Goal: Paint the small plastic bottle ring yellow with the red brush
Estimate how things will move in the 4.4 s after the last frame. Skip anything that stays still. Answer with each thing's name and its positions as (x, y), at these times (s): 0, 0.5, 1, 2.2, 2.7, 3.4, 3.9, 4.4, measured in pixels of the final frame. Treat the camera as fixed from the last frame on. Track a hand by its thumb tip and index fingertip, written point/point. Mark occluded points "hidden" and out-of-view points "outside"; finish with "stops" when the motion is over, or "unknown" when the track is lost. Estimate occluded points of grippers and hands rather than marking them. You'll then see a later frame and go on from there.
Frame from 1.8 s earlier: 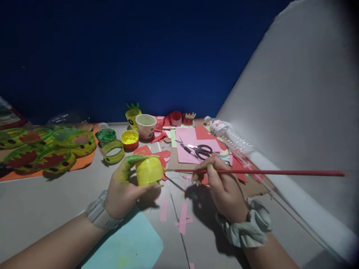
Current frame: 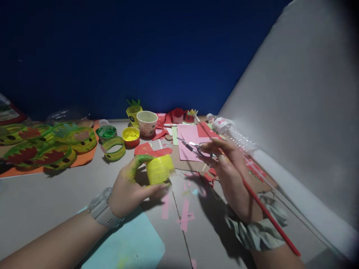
long red paintbrush: (247, 185) (240, 167) (230, 162) (252, 168) (242, 183) (245, 179) (243, 177) (243, 176)
right hand: (219, 154)/(212, 141) (221, 157)/(215, 161) (215, 157)/(205, 165) (221, 163)/(214, 166) (214, 173)/(207, 176) (216, 171)/(209, 173) (222, 169)/(214, 171) (225, 167)/(218, 171)

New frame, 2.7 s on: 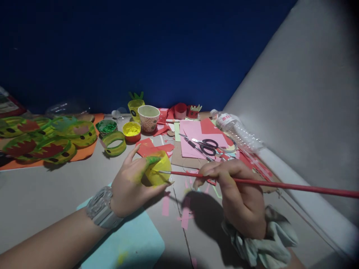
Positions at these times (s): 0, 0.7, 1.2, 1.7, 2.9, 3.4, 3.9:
long red paintbrush: (255, 183) (258, 178) (256, 177) (256, 175) (263, 186) (293, 178) (319, 179)
right hand: (222, 171)/(214, 174) (224, 169)/(216, 171) (230, 167)/(222, 169) (235, 164)/(226, 169) (234, 171)/(225, 173) (241, 164)/(234, 171) (244, 166)/(236, 174)

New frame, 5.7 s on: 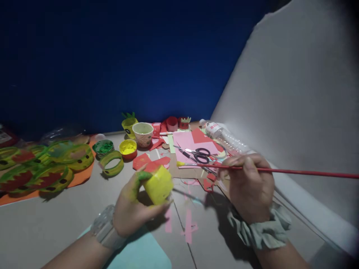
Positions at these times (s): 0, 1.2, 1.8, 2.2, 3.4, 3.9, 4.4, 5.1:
yellow painted plastic bottle ring: (159, 185) (139, 195) (163, 186) (169, 186) (168, 189) (169, 189) (167, 187) (164, 192)
long red paintbrush: (268, 170) (156, 97) (263, 160) (305, 185) (290, 164) (281, 159) (260, 160) (236, 160)
left hand: (167, 201)/(154, 180) (149, 231)/(140, 178) (171, 197)/(161, 177) (176, 196)/(163, 175) (175, 200)/(165, 183) (175, 199)/(161, 184) (173, 197)/(162, 181) (168, 204)/(158, 183)
right hand: (240, 159)/(234, 166) (130, 108)/(131, 119) (238, 163)/(224, 175) (232, 185)/(223, 191) (246, 167)/(236, 178) (243, 164)/(231, 173) unknown

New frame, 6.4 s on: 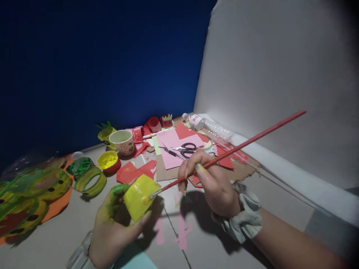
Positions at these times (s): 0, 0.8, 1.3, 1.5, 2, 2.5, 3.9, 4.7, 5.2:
long red paintbrush: (224, 155) (249, 145) (255, 154) (249, 172) (247, 178) (248, 168) (203, 152) (226, 144) (207, 147)
left hand: (147, 208)/(133, 190) (148, 210)/(130, 191) (148, 206)/(129, 190) (150, 205)/(131, 189) (149, 204)/(133, 187) (149, 202)/(133, 187) (161, 215)/(140, 199) (156, 216)/(137, 202) (154, 211)/(135, 196)
right hand: (195, 163)/(189, 173) (203, 158)/(196, 166) (208, 165)/(199, 173) (204, 176)/(196, 186) (204, 184)/(195, 191) (209, 173)/(199, 183) (189, 148)/(188, 165) (188, 156)/(191, 168) (194, 143)/(193, 158)

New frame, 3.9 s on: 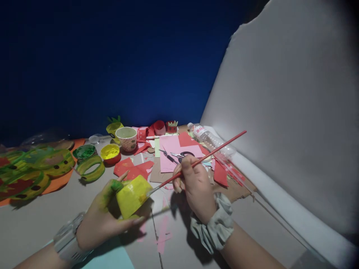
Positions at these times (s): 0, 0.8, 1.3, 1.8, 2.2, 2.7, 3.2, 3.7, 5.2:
yellow painted plastic bottle ring: (134, 197) (133, 197) (132, 194) (133, 199) (123, 197) (132, 199) (134, 197) (128, 191) (128, 197)
long red paintbrush: (195, 164) (218, 161) (200, 160) (215, 161) (180, 203) (179, 214) (177, 216) (207, 172) (222, 173)
left hand: (146, 211)/(130, 194) (141, 212)/(127, 195) (141, 207)/(127, 190) (131, 214)/(119, 194) (119, 208)/(114, 188) (126, 210)/(127, 183) (137, 212)/(132, 182) (133, 200)/(123, 180) (134, 205)/(126, 184)
right hand: (183, 158)/(179, 173) (181, 165)/(182, 177) (189, 154)/(185, 167) (178, 161)/(178, 170) (148, 206)/(147, 164) (144, 220)/(139, 182) (144, 215)/(139, 179) (176, 162)/(160, 157) (170, 179)/(166, 192)

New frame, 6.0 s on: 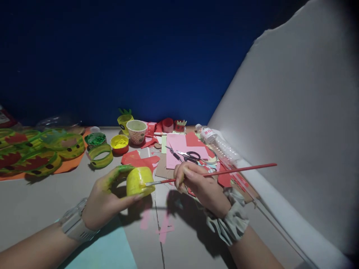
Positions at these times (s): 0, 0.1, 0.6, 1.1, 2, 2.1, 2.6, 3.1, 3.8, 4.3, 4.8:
yellow painted plastic bottle ring: (140, 182) (140, 182) (137, 181) (139, 179) (139, 183) (139, 183) (139, 181) (138, 181) (142, 181) (137, 183) (129, 165)
long red paintbrush: (208, 175) (210, 174) (218, 173) (211, 171) (210, 170) (214, 169) (207, 172) (212, 170) (207, 171) (207, 168) (213, 163)
left hand: (141, 189)/(134, 171) (141, 189)/(135, 171) (139, 187)/(132, 171) (141, 190)/(135, 169) (140, 195)/(135, 172) (141, 195)/(135, 172) (145, 193)/(137, 172) (142, 191)/(135, 171) (142, 193)/(138, 171) (135, 188)/(132, 168) (116, 160)/(130, 155)
right hand: (183, 168)/(179, 183) (184, 168)/(179, 184) (186, 167)/(182, 183) (189, 164)/(184, 173) (185, 168)/(181, 178) (187, 167)/(184, 177) (182, 169)/(178, 180) (185, 165)/(181, 175) (186, 162)/(183, 170) (183, 162)/(182, 171) (189, 155)/(182, 166)

